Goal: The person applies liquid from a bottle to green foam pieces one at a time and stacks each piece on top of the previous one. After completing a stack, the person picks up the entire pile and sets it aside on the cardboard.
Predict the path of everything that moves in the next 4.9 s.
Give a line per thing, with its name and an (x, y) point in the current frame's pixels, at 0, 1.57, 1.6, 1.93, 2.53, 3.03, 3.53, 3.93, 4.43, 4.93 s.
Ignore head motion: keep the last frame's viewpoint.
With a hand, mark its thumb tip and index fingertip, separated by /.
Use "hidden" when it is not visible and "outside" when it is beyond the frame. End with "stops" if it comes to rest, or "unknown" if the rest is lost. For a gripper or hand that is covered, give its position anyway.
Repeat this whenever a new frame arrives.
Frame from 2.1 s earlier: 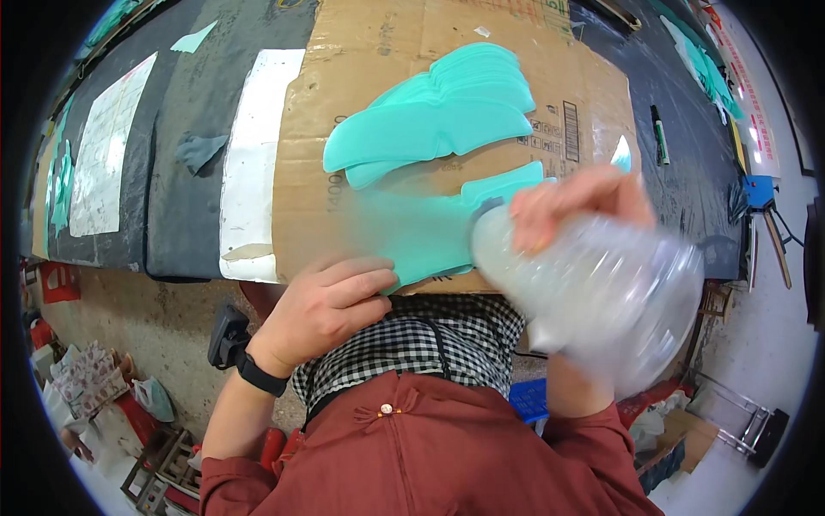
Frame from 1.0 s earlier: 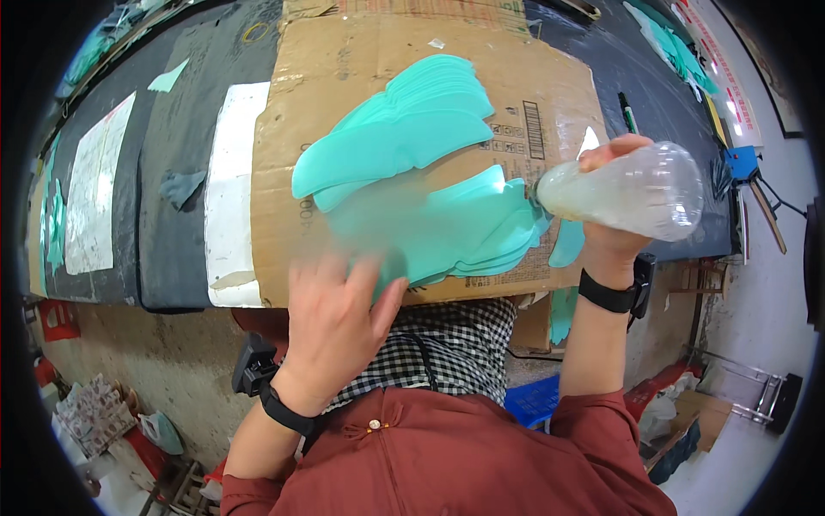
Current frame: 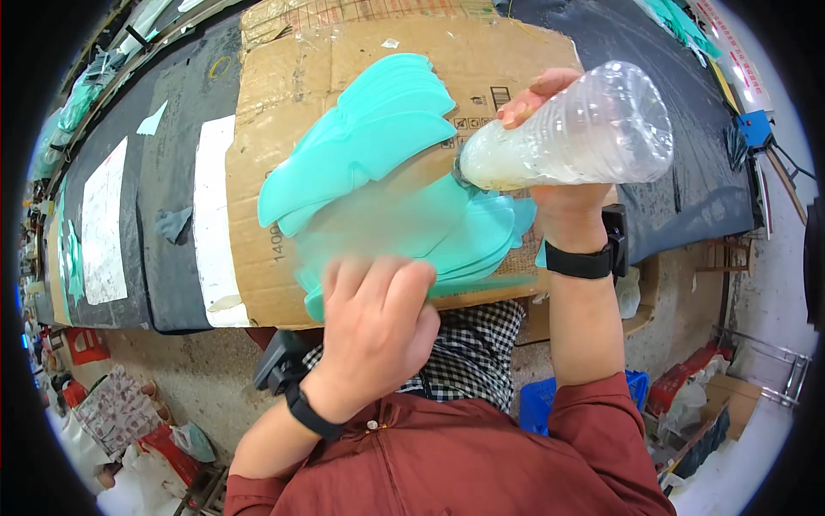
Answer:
clear plastic glue bottle: (570, 135) (326, 384) (275, 399) (423, 289) (593, 222) (593, 183) (624, 238) (644, 249) (497, 294) (308, 424)
green foam piece: (432, 289) (353, 161) (353, 161) (353, 161) (353, 161) (353, 161) (353, 161) (353, 161) hidden hidden
green foam piece: (400, 226) (400, 226) (400, 226) (400, 226) (400, 226) (400, 226) (365, 233) (374, 333) (350, 161) (350, 161)
left hand: (406, 299)/(417, 277) (258, 308)/(260, 285) (256, 302)/(257, 277) (267, 302)/(267, 287) (301, 287)/(287, 262) (300, 282)/(290, 261) (288, 279)/(279, 271) (248, 364)/(227, 356) (319, 330)/(329, 308) (283, 334)/(284, 316)
right hand: (593, 120)/(542, 81) (307, 209)/(279, 229) (269, 231)/(250, 246) (485, 124)/(355, 181) (633, 207)/(597, 163) (567, 173)/(577, 132) (676, 230)/(656, 202) (706, 226)/(687, 216) (507, 222)/(453, 171) (284, 313)/(270, 342)

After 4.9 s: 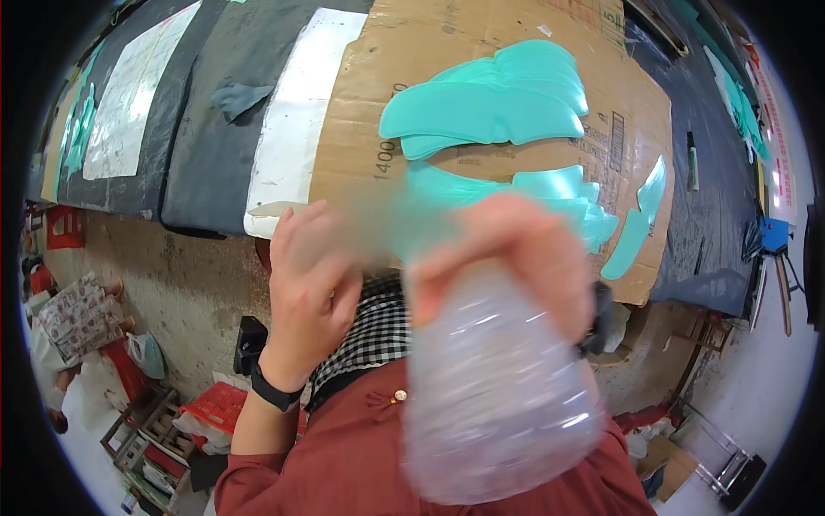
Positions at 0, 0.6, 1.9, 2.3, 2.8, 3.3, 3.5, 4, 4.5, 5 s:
clear plastic glue bottle: (496, 387) (550, 356) (667, 154) (674, 161) (610, 296) (452, 373) (578, 301) (666, 150) (609, 106) (672, 149)
green foam piece: (445, 206) (445, 206) (445, 206) (489, 238) (260, 198) (285, 188) (261, 206) (312, 207) (337, 206) (323, 214)
left hand: (346, 266)/(361, 245) (327, 259)/(337, 236) (460, 245)/(479, 202) (447, 257)/(449, 236) (213, 235)/(197, 190) (221, 232)/(212, 194) (213, 244)/(202, 208) (260, 239)/(267, 208) (284, 234)/(294, 208) (275, 239)/(283, 212)
right hand: (524, 244)/(428, 274) (615, 217)/(523, 214) (701, 147)/(656, 113) (718, 161)/(664, 116) (643, 186)/(558, 180) (487, 183)/(377, 226) (617, 214)/(540, 192) (704, 144)/(650, 103) (629, 82)/(568, 53) (706, 118)/(654, 87)

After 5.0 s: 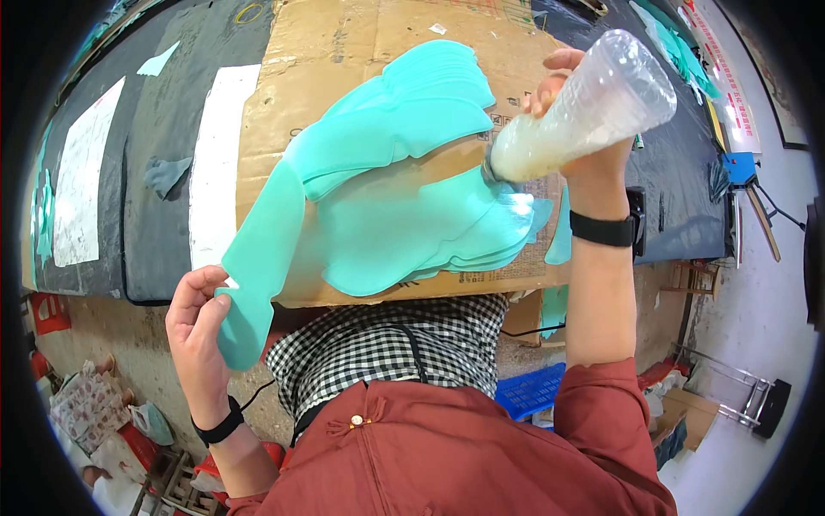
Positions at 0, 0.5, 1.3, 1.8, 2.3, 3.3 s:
clear plastic glue bottle: (583, 114) (569, 193) (463, 354) (625, 234) (613, 239) (578, 166)
green foam piece: (260, 264) (259, 264) (235, 276) (387, 133) stops
left hand: (219, 298)/(220, 273) (218, 298)/(219, 274) (200, 311)/(204, 289) (381, 225)/(400, 210) (459, 228)/(431, 197) (457, 217)/(436, 170)
right hand: (614, 68)/(549, 53) (590, 97)/(509, 116) (484, 202)/(392, 259) (673, 211)/(663, 203) (618, 220)/(614, 216) (592, 144)/(581, 110)

